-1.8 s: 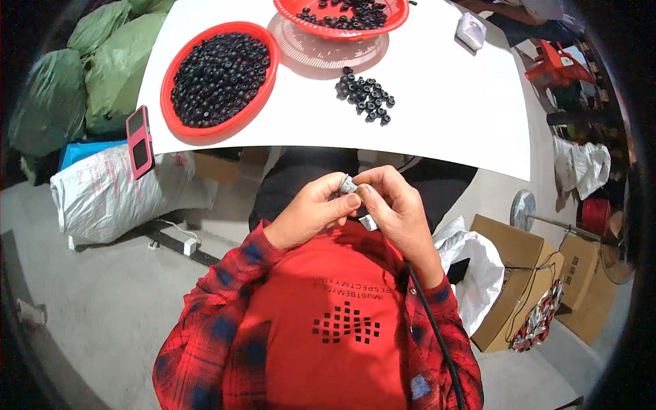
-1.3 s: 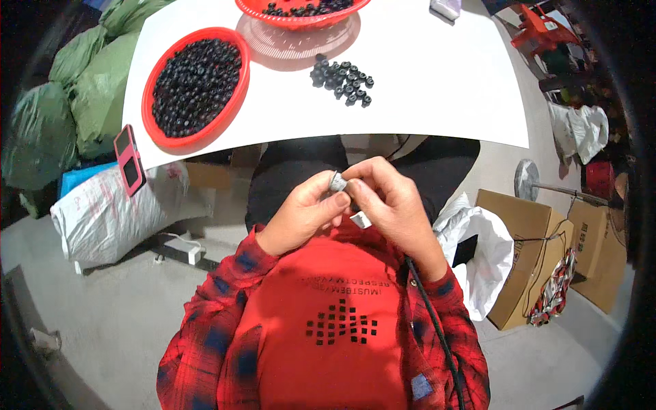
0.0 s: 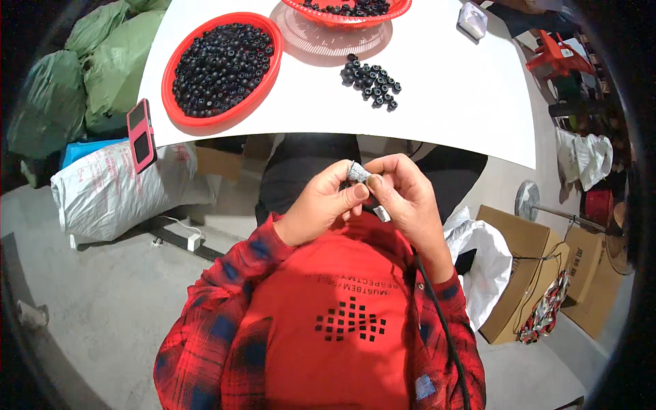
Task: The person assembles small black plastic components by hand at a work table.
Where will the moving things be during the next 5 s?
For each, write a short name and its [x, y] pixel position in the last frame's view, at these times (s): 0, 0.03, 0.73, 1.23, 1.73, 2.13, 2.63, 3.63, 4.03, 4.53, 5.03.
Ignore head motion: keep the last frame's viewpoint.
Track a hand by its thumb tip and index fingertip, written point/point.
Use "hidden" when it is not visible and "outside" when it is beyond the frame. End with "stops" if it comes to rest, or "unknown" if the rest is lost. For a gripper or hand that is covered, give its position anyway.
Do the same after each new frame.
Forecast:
small blade tool with white taped handle: [379, 208] [380, 208] [379, 199] [378, 196] [378, 196] [394, 172] [383, 207] [384, 213] [385, 211] [371, 218] [372, 214]
small black plastic bead: [361, 182] [361, 182] [364, 185] [362, 186] [362, 188] [367, 198] [363, 185] [361, 184] [361, 182] [368, 178] [363, 175]
left hand: [366, 185]/[366, 189] [366, 185]/[366, 188] [364, 187]/[363, 189] [366, 188]/[366, 191] [364, 188]/[365, 189] [366, 197]/[367, 198] [364, 189]/[363, 185] [359, 185]/[359, 185] [357, 180]/[360, 182] [353, 173]/[367, 176] [351, 165]/[369, 175]
right hand: [375, 179]/[371, 173] [376, 179]/[372, 173] [381, 167]/[379, 157] [382, 165]/[380, 157] [382, 164]/[381, 155] [405, 147]/[404, 141] [380, 173]/[377, 169] [373, 180]/[368, 176] [375, 181]/[370, 176] [367, 188]/[366, 173] [370, 179]/[369, 171]

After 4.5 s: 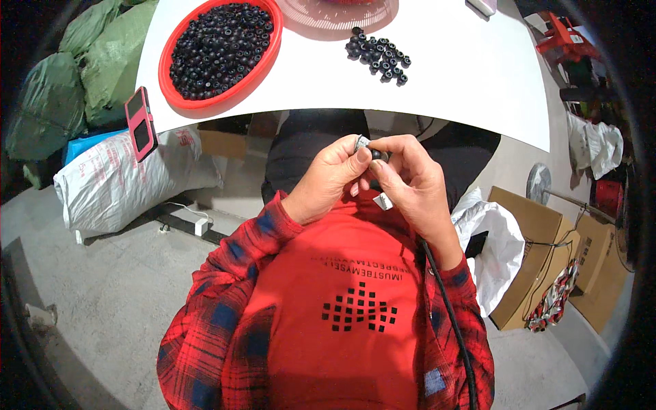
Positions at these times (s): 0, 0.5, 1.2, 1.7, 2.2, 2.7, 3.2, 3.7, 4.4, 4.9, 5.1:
small blade tool with white taped handle: [382, 199] [384, 195] [402, 159] [406, 154] [411, 142] [407, 147] [431, 131] [431, 132] stops
small black plastic bead: [378, 156] [374, 153] [379, 137] [380, 132] [380, 120] [382, 125] [354, 96] hidden hidden hidden hidden
left hand: [363, 150]/[377, 154] [361, 142]/[380, 153] [367, 124]/[376, 141] [369, 120]/[378, 136] [367, 107]/[391, 121] [370, 111]/[391, 125] [347, 85]/[358, 92] [355, 36]/[336, 43] [337, 41]/[324, 47] [342, 48]/[326, 47] [351, 67]/[334, 57]
right hand: [378, 166]/[376, 151] [381, 157]/[379, 148] [388, 126]/[381, 133] [390, 122]/[381, 128] [393, 110]/[381, 116] [391, 113]/[383, 120] [420, 100]/[408, 103] [424, 105]/[414, 109] [426, 107]/[415, 109] stops

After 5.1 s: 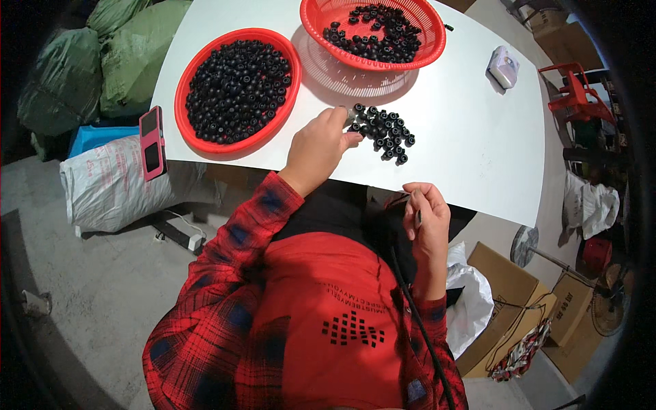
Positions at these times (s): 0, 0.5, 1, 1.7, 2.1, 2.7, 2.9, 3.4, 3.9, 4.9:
small blade tool with white taped handle: [418, 215] [416, 217] [416, 220] [371, 248] [375, 252] [368, 266] [364, 267] [375, 253] [369, 246] [378, 226]
small black plastic bead: [354, 128] [353, 133] [357, 164] [369, 221] [362, 236] [355, 249] [354, 250] [353, 254] [356, 256] [356, 264]
left hand: [357, 136]/[343, 123] [356, 143]/[347, 130] [351, 155]/[349, 167] [365, 203]/[370, 216] [360, 214]/[367, 218] [354, 222]/[361, 227] [353, 219]/[365, 226] [351, 224]/[363, 229] [353, 230]/[363, 231] [355, 237]/[360, 244]
right hand: [416, 190]/[406, 189] [415, 190]/[405, 189] [416, 193]/[405, 192] [372, 221]/[375, 205] [377, 220]/[376, 213] [363, 231]/[363, 222] [361, 236]/[362, 223] [381, 223]/[377, 213] [380, 218]/[384, 207] [396, 206]/[403, 198]

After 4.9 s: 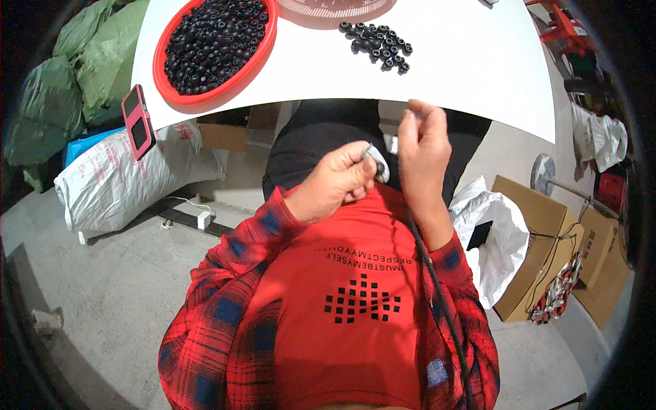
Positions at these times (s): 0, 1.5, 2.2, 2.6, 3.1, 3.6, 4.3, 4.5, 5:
small blade tool with white taped handle: [394, 143] [385, 161] [384, 163] [401, 143] [395, 172] [397, 178] [383, 191] [379, 186] [375, 188]
small black plastic bead: [378, 167] [371, 154] [371, 155] [378, 158] [372, 152] [372, 154] [369, 149] [370, 144] [370, 150]
left hand: [369, 154]/[377, 164] [367, 146]/[373, 151] [367, 146]/[371, 154] [373, 152]/[377, 167] [363, 139]/[371, 153] [361, 143]/[375, 150] [354, 132]/[373, 151] [355, 130]/[373, 142] [358, 133]/[369, 149]
right hand: [408, 117]/[414, 109] [393, 129]/[393, 120] [393, 129]/[393, 120] [413, 115]/[412, 111] [390, 135]/[382, 133] [380, 145]/[376, 147] [368, 158]/[370, 145] [370, 152]/[380, 144] [369, 161]/[384, 151]

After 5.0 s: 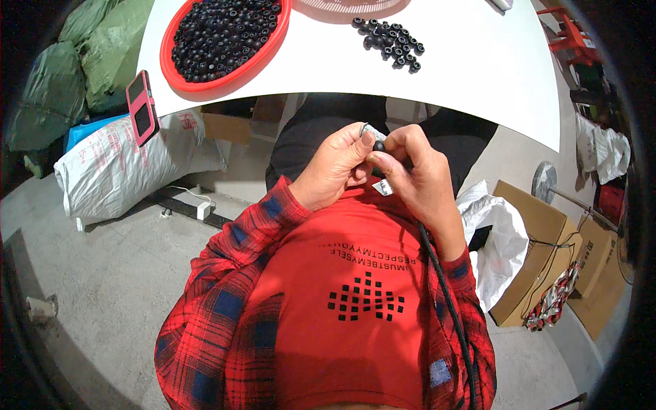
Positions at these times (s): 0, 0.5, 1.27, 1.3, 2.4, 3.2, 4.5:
small blade tool with white taped handle: [382, 184] [391, 190] [395, 177] [394, 177] [398, 167] [387, 186] [394, 164]
left hand: [368, 129]/[377, 146] [362, 125]/[370, 140] [368, 127]/[373, 134] [368, 128]/[373, 133] [371, 132]/[379, 135] [369, 127]/[383, 134] [376, 138]/[382, 156]
right hand: [377, 158]/[393, 148] [385, 153]/[387, 151] [385, 143]/[385, 148] [385, 142]/[385, 147] [399, 133]/[397, 136] [383, 148]/[386, 133] [406, 129]/[407, 119]

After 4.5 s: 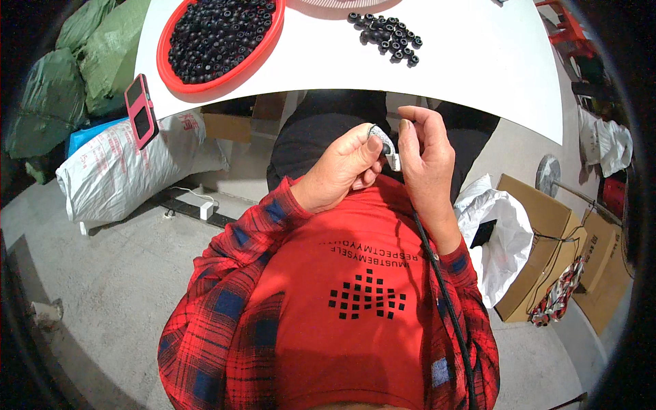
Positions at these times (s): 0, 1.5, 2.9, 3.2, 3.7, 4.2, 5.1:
small blade tool with white taped handle: [394, 160] [394, 159] [388, 159] [405, 140] [403, 170] [399, 179] hidden
small black plastic bead: [382, 148] [384, 146] [377, 148] [383, 162] [376, 144] stops
left hand: [374, 134]/[382, 151] [375, 135]/[384, 147] [370, 138]/[380, 142] [376, 149]/[385, 156] [365, 129]/[376, 144] [364, 126]/[372, 140] [364, 123]/[373, 141]
right hand: [405, 124]/[406, 113] [405, 123]/[406, 114] [402, 124]/[401, 115] [422, 113]/[419, 105] [399, 131]/[390, 128] [387, 138]/[382, 134] unknown

